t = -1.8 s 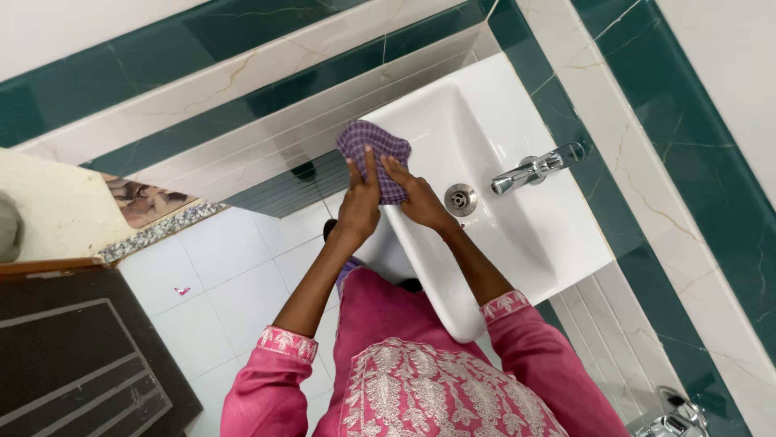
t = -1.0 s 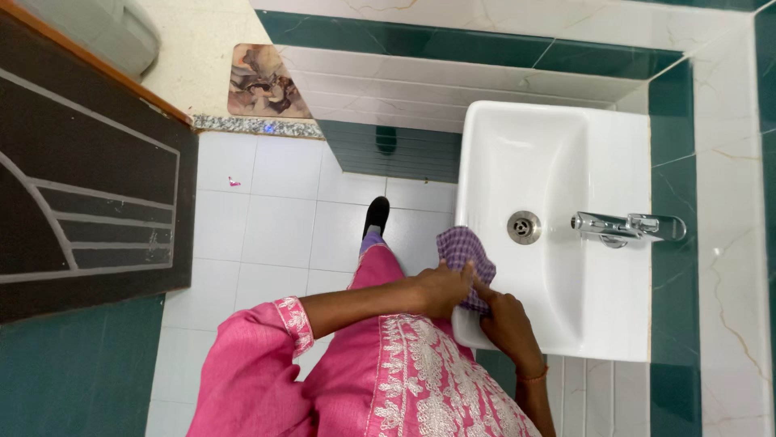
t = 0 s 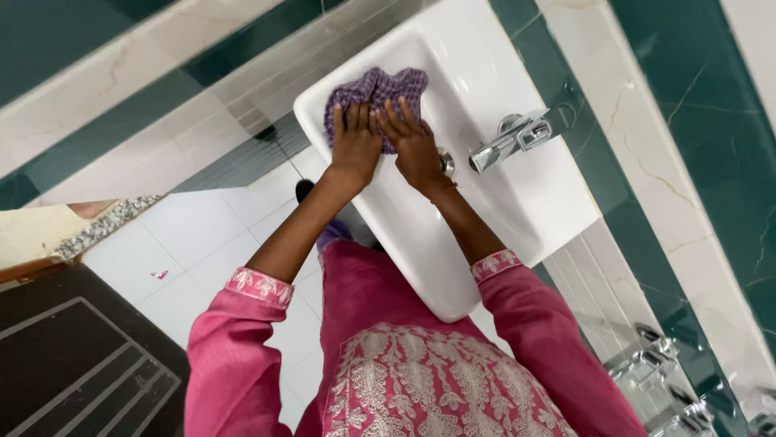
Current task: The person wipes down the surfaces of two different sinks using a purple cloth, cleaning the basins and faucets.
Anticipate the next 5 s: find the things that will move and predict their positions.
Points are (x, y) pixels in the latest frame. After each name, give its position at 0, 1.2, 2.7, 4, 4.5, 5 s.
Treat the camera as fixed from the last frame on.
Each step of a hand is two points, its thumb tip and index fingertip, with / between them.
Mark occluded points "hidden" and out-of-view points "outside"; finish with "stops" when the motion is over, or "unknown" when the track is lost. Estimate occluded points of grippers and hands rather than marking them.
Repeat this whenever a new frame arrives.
purple checkered cloth: (376, 103) (537, 345) (438, 292) (333, 292) (171, 409) (11, 430)
left hand: (369, 147)/(374, 106) (495, 361)/(506, 354) (403, 315)/(417, 308) (322, 306)/(325, 282) (163, 427)/(155, 414) outside
right hand: (407, 141)/(377, 107) (573, 356)/(542, 327) (452, 323)/(451, 319) (354, 290)/(335, 283) (205, 371)/(171, 386) (54, 392)/(63, 381)

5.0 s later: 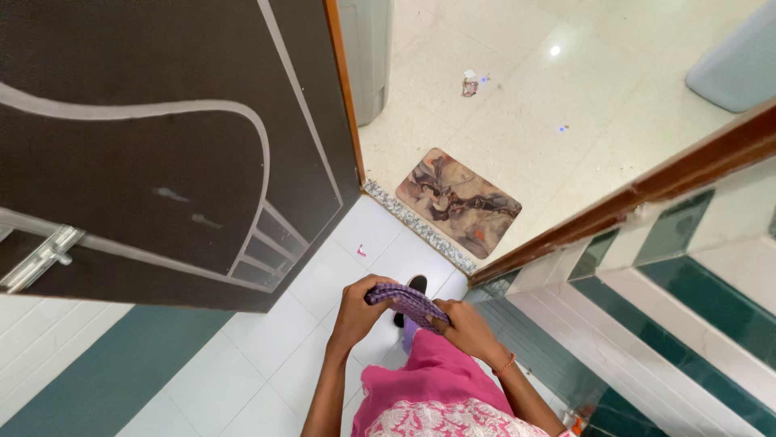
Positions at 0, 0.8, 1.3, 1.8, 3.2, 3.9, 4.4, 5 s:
purple checkered cloth: (409, 303) (464, 124) (478, 2) outside outside outside outside outside
left hand: (393, 301)/(395, 285) (442, 113)/(442, 111) outside outside outside outside outside outside
right hand: (434, 320)/(436, 319) (486, 129)/(490, 133) (497, 16)/(499, 22) outside outside outside outside outside

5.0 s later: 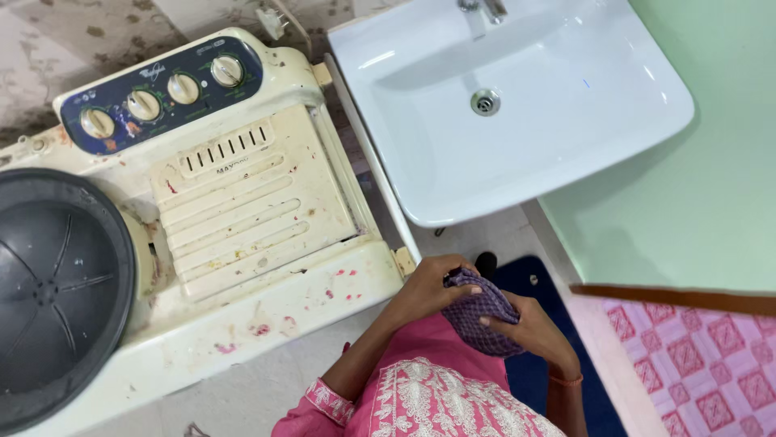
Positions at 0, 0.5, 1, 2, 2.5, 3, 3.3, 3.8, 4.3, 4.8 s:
purple checkered cloth: (480, 314) (504, 130) (431, 198) (443, 208) (445, 192) (584, 128) (662, 115) (556, 165) (437, 205) (491, 163)
left hand: (479, 290)/(476, 273) (509, 145)/(499, 130) (432, 234)/(416, 200) (455, 238)/(427, 211) (463, 216)/(441, 192) (587, 160)/(582, 134) (650, 150)/(658, 115) (552, 193)/(545, 162) (443, 236)/(424, 206) (498, 187)/(483, 162)
right hand: (481, 322)/(486, 299) (548, 145)/(527, 131) (470, 218)/(433, 216) (484, 220)/(459, 231) (475, 208)/(447, 201) (621, 144)/(590, 137) (691, 145)/(664, 121) (580, 193)/(552, 178) (471, 229)/(437, 224) (517, 178)/(491, 165)

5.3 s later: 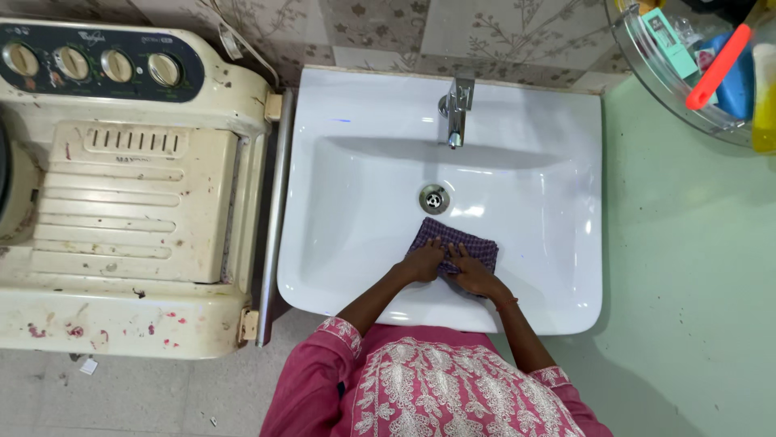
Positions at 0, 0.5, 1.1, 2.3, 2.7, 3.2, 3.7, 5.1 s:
purple checkered cloth: (453, 250) (388, 222) (376, 210) (460, 183) (522, 190) (429, 186) (362, 202) (358, 219)
left hand: (432, 272)/(442, 248) (373, 244)/(379, 220) (363, 236)/(365, 205) (464, 207)/(454, 171) (504, 215)/(524, 184) (415, 198)/(433, 179) (356, 235)/(357, 200) (347, 246)/(354, 219)
right hand: (444, 274)/(444, 251) (387, 249)/(379, 225) (387, 240)/(371, 218) (477, 199)/(460, 171) (531, 222)/(516, 196) (427, 220)/(425, 181) (381, 232)/(356, 210) (373, 254)/(364, 230)

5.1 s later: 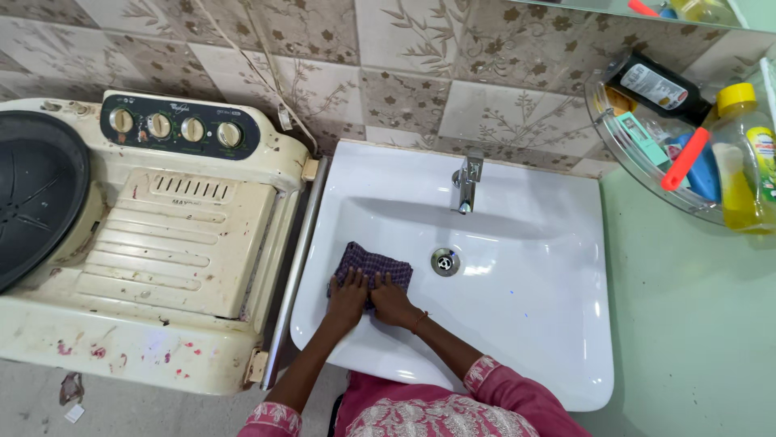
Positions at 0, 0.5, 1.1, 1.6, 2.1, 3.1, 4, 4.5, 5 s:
purple checkered cloth: (370, 274) (423, 286) (422, 278) (381, 150) (387, 171) (359, 172) (485, 196) (572, 214) (466, 214)
left hand: (357, 299)/(366, 275) (418, 316)/(424, 281) (408, 295)/(415, 284) (360, 188)/(370, 149) (380, 195)/(377, 164) (346, 196)/(343, 166) (485, 223)/(477, 194) (565, 235)/(574, 207) (461, 221)/(472, 202)
right hand: (381, 310)/(374, 286) (444, 314)/(422, 293) (438, 300)/(420, 284) (407, 181)/(381, 150) (405, 202)/(386, 167) (372, 200)/(356, 164) (507, 215)/(488, 191) (560, 238)/(587, 216) (449, 231)/(480, 210)

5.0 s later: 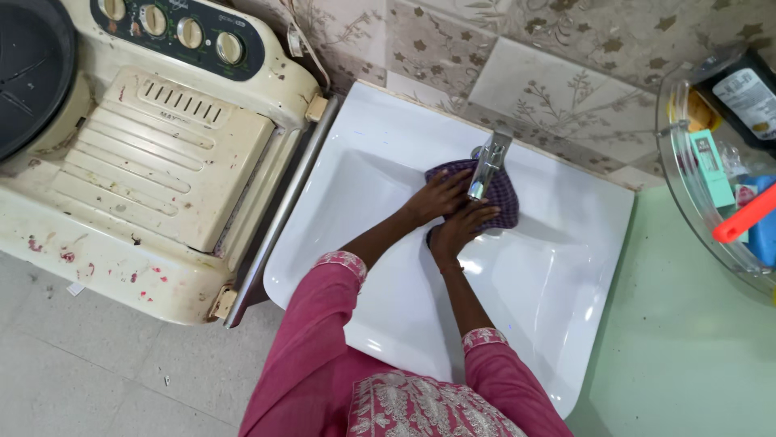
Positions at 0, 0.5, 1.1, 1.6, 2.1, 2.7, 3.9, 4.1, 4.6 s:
purple checkered cloth: (475, 194) (362, 169) (524, 249) (441, 266) (153, 268) outside outside outside outside
left hand: (469, 201)/(486, 183) (361, 191)/(363, 169) (509, 276)/(522, 238) (415, 281)/(438, 266) (105, 272)/(94, 249) outside outside outside outside
right hand: (452, 208)/(492, 194) (376, 216)/(367, 180) (539, 279)/(528, 249) (435, 290)/(437, 283) (182, 270)/(168, 259) outside outside outside outside

